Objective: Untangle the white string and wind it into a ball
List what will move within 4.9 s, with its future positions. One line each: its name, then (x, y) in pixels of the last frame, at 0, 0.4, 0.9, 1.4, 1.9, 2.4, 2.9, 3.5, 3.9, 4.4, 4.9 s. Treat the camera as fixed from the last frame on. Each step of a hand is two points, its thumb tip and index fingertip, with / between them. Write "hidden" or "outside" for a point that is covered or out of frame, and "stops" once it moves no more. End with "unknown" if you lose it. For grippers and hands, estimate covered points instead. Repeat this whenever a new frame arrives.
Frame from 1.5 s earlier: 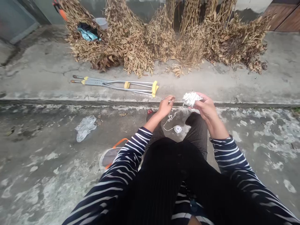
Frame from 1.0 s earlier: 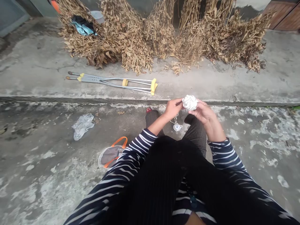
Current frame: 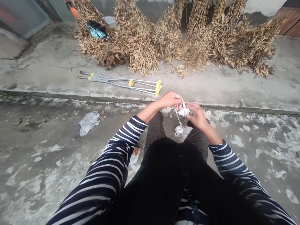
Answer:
ball of white string: (185, 112) (188, 112) (205, 96) (194, 99) (194, 98) (192, 97) (188, 110) (208, 80) (238, 59) (197, 92) (199, 93)
left hand: (181, 103)/(181, 108) (184, 108)/(182, 113) (181, 113)/(178, 117) (186, 105)/(188, 94) (188, 109)/(189, 111) (188, 114)/(186, 117) (184, 101)/(183, 106) (187, 112)/(184, 115) (169, 112)/(171, 107) (194, 94)/(195, 89) (190, 99)/(192, 101)
right hand: (188, 115)/(183, 108) (188, 116)/(189, 103) (204, 99)/(206, 94) (195, 102)/(196, 95) (194, 101)/(195, 93) (195, 102)/(193, 93) (190, 114)/(189, 102) (207, 81)/(208, 73) (231, 66)/(237, 52) (199, 95)/(196, 86) (200, 96)/(197, 88)

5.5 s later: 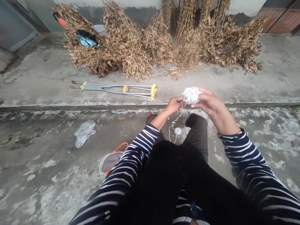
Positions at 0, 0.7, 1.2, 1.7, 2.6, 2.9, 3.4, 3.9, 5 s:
ball of white string: (191, 96) (190, 97) (183, 112) (182, 115) (184, 116) (190, 107) (194, 96) (187, 106) (186, 111)
left hand: (185, 104)/(185, 104) (183, 114)/(183, 117) (180, 102)/(178, 108) (179, 111)/(181, 114) (179, 115)/(180, 116) (183, 113)/(182, 116) (185, 111)/(187, 114) (179, 115)/(181, 120) (181, 110)/(185, 105)
right hand: (193, 99)/(190, 90) (192, 102)/(189, 94) (186, 116)/(182, 106) (184, 118)/(184, 111) (183, 119)/(185, 111) (190, 110)/(192, 103) (192, 101)/(196, 93) (188, 110)/(183, 103) (189, 114)/(185, 104)

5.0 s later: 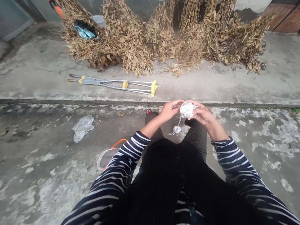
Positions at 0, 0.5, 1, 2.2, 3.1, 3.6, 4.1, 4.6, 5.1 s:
ball of white string: (187, 110) (186, 116) (216, 96) (194, 102) (188, 100) (188, 103) (185, 88) (191, 44) (191, 60)
left hand: (182, 109)/(186, 104) (183, 108)/(183, 109) (170, 114)/(171, 114) (187, 106)/(187, 108) (183, 104)/(179, 108) (184, 101)/(188, 102) (180, 88)/(183, 89) (185, 54)/(190, 56) (190, 76)/(192, 81)
right hand: (190, 113)/(186, 103) (190, 119)/(184, 104) (215, 101)/(208, 87) (196, 104)/(192, 97) (189, 105)/(185, 98) (191, 104)/(190, 99) (187, 89)/(187, 83) (194, 48)/(193, 30) (195, 62)/(193, 51)

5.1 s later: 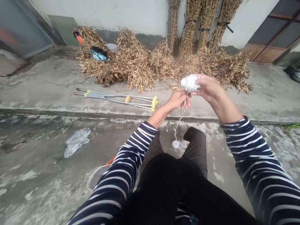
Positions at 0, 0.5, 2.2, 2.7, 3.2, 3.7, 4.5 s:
ball of white string: (190, 83) (195, 103) (205, 96) (187, 109) (191, 109) stops
left hand: (189, 95)/(190, 98) (187, 122)/(184, 126) (171, 121)/(171, 115) (187, 114)/(187, 111) (188, 113)/(186, 117) (184, 124)/(182, 129) (179, 129)/(179, 132)
right hand: (193, 84)/(191, 76) (193, 107)/(194, 99) (208, 99)/(204, 87) (191, 110)/(187, 103) (194, 110)/(191, 105) (191, 113)/(191, 106) (192, 116)/(191, 105)

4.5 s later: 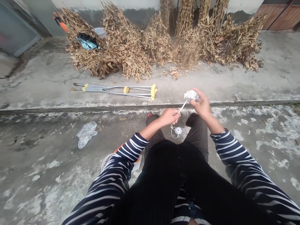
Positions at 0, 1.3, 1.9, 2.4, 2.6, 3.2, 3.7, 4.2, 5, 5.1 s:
ball of white string: (191, 95) (189, 102) (194, 90) (191, 99) (192, 98) (195, 90) (184, 114) (189, 102) (187, 114) (185, 119)
left hand: (178, 116)/(178, 119) (180, 110)/(179, 114) (176, 102)/(177, 96) (188, 96)/(188, 94) (188, 96)/(188, 95) (183, 114)/(185, 115) (176, 102)/(177, 105) (182, 109)/(181, 113) (178, 104)/(176, 109) (179, 101)/(176, 106)
right hand: (191, 101)/(190, 89) (191, 105)/(189, 95) (195, 94)/(194, 85) (193, 101)/(190, 95) (194, 100)/(191, 93) (192, 95)/(194, 85) (185, 117)/(181, 110) (189, 106)/(189, 97) (190, 117)/(183, 111) (188, 122)/(182, 115)

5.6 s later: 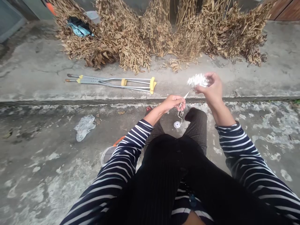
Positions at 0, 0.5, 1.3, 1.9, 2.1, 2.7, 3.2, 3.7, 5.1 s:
ball of white string: (198, 81) (189, 110) (188, 98) (188, 102) (191, 92) (194, 83) (185, 106) (187, 111) (191, 88)
left hand: (188, 99)/(184, 105) (185, 102)/(181, 107) (181, 104)/(179, 109) (181, 106)/(180, 110) (183, 108)/(182, 113) (182, 105)/(180, 109) (179, 112)/(177, 115) (182, 104)/(177, 109) (184, 108)/(181, 114)
right hand: (194, 87)/(202, 77) (193, 113)/(185, 108) (189, 104)/(188, 95) (186, 106)/(187, 94) (186, 96)/(193, 89) (189, 87)/(194, 77) (185, 112)/(181, 105) (191, 113)/(182, 102) (189, 92)/(190, 84)

